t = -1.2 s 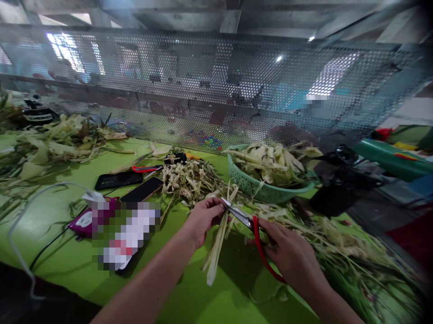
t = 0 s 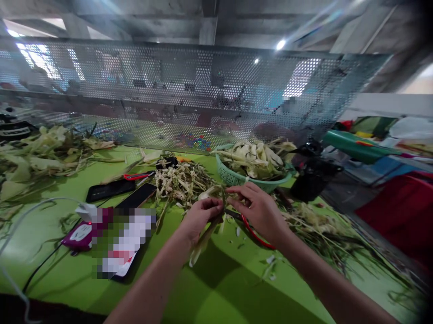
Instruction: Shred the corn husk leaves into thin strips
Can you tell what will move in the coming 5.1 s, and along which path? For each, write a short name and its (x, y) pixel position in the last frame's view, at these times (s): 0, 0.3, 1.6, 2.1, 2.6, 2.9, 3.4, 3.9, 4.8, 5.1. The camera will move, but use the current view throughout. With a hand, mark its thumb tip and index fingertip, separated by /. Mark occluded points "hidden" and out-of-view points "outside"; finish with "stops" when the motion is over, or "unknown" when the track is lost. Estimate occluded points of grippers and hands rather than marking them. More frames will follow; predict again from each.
split corn husk leaf: (210, 225) (207, 220) (225, 210) (221, 197) (232, 205) (230, 204) (224, 203) (229, 210) (225, 204) (227, 205)
left hand: (226, 207)/(223, 205) (218, 200)/(217, 198) (219, 211)/(221, 217) (219, 205)/(217, 214) (234, 210)/(235, 214) (233, 208)/(233, 216) (223, 201)/(223, 206) (233, 206)/(231, 213) (230, 205)/(229, 211) (233, 207)/(233, 209)
right hand: (231, 198)/(226, 193) (256, 271)/(257, 278) (242, 200)/(241, 202) (254, 190)/(254, 178) (242, 195)/(240, 197) (244, 198)/(242, 200) (241, 213)/(236, 212) (240, 197)/(236, 196) (241, 200)/(237, 201) (239, 202)/(238, 200)

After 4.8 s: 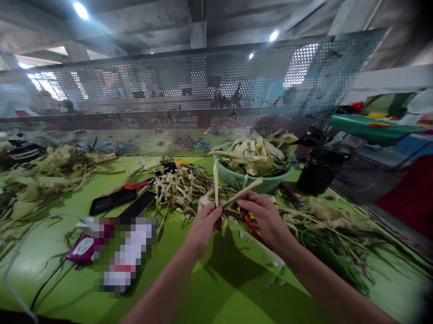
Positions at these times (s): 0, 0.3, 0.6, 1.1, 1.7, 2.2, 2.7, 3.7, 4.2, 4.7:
split corn husk leaf: (221, 206) (224, 207) (227, 207) (219, 203) (212, 203) (217, 203) (217, 205) (222, 203) (226, 227) (217, 219)
left hand: (226, 207)/(227, 213) (230, 209)/(231, 211) (232, 213)/(233, 218) (223, 205)/(223, 210) (214, 199)/(217, 203) (220, 208)/(219, 199) (222, 207)/(219, 200) (226, 215)/(230, 208) (222, 213)/(224, 207) (223, 205)/(220, 198)
right hand: (237, 201)/(233, 202) (235, 204)/(234, 201) (236, 201)/(234, 198) (235, 198)/(233, 210) (233, 197)/(235, 213) (226, 208)/(225, 209) (226, 214)/(225, 217) (228, 203)/(228, 199) (224, 218)/(216, 219) (229, 210)/(229, 205)

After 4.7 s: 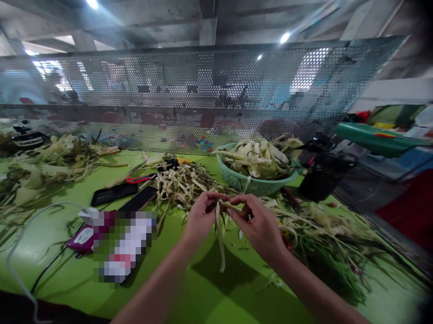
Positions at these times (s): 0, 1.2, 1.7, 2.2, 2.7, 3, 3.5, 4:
split corn husk leaf: (219, 218) (228, 220) (237, 232) (218, 213) (219, 208) (221, 208) (222, 212) (220, 208)
left hand: (225, 205)/(223, 197) (239, 222)/(240, 222) (251, 239)/(248, 238) (222, 210)/(225, 208) (217, 206)/(218, 202) (223, 212)/(224, 201) (220, 204)/(221, 202) (216, 204)/(216, 201)
right hand: (231, 209)/(231, 205) (233, 207)/(237, 213) (237, 202)/(240, 203) (233, 208)/(226, 200) (227, 217)/(220, 207) (230, 213)/(225, 210) (233, 212)/(223, 208) (229, 216)/(220, 212)

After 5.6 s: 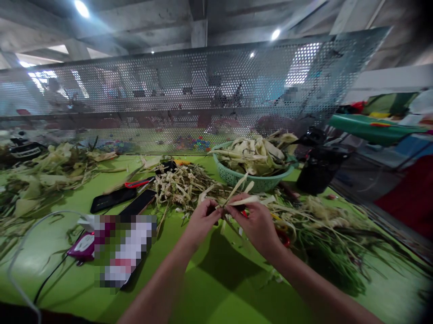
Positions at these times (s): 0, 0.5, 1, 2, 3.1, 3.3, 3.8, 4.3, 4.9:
left hand: (225, 208)/(222, 210) (224, 206)/(221, 211) (215, 202)/(212, 204) (223, 207)/(221, 208) (226, 209)/(226, 208) (223, 208)/(222, 208) (220, 207)/(219, 209) (221, 211)/(222, 211) (224, 214)/(222, 216)
right hand: (229, 205)/(229, 206) (228, 206)/(228, 207) (228, 202)/(228, 204) (227, 207)/(224, 208) (234, 196)/(230, 196) (243, 191)/(238, 188) (226, 208)/(226, 209) (229, 209)/(231, 214) (226, 209)/(228, 212)

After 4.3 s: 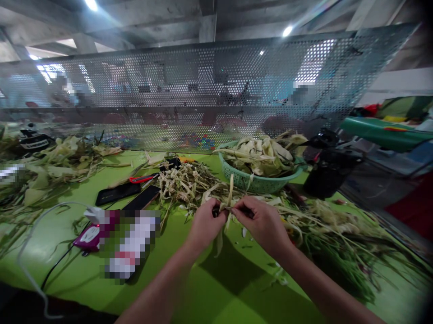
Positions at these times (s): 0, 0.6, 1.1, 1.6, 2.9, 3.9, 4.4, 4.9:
split corn husk leaf: (227, 209) (226, 210) (226, 209) (225, 211) (225, 211) (217, 204) (221, 200) (222, 202)
left hand: (226, 211)/(227, 210) (229, 213)/(227, 215) (227, 212)/(223, 214) (231, 215)/(227, 216) (229, 214)/(225, 213) (218, 199)/(217, 199) (223, 201)/(222, 201) (230, 204)/(228, 201)
right hand: (235, 209)/(236, 214) (232, 209)/(233, 212) (233, 208)/(230, 208) (231, 210)/(228, 210) (234, 209)/(228, 208) (224, 217)/(217, 212) (224, 217)/(225, 213) (229, 215)/(227, 216)

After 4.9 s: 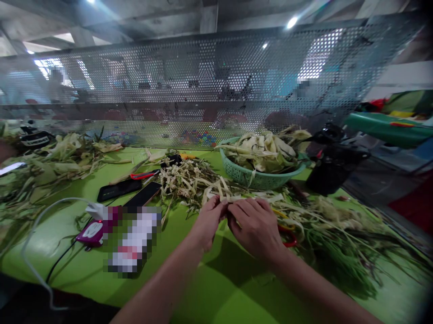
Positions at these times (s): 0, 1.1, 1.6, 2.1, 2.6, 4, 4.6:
split corn husk leaf: (224, 198) (217, 202) (222, 202) (228, 207) (235, 209) stops
left hand: (232, 201)/(230, 198) (220, 193)/(219, 189) (222, 195)/(223, 201) (231, 200)/(227, 210) (235, 206)/(237, 221) (233, 203)/(231, 214) (234, 204)/(231, 209)
right hand: (231, 211)/(229, 212) (227, 219)/(223, 214) (232, 203)/(231, 205) (233, 201)/(229, 200) (240, 196)/(246, 204) (239, 195)/(234, 200) (239, 197)/(237, 199)

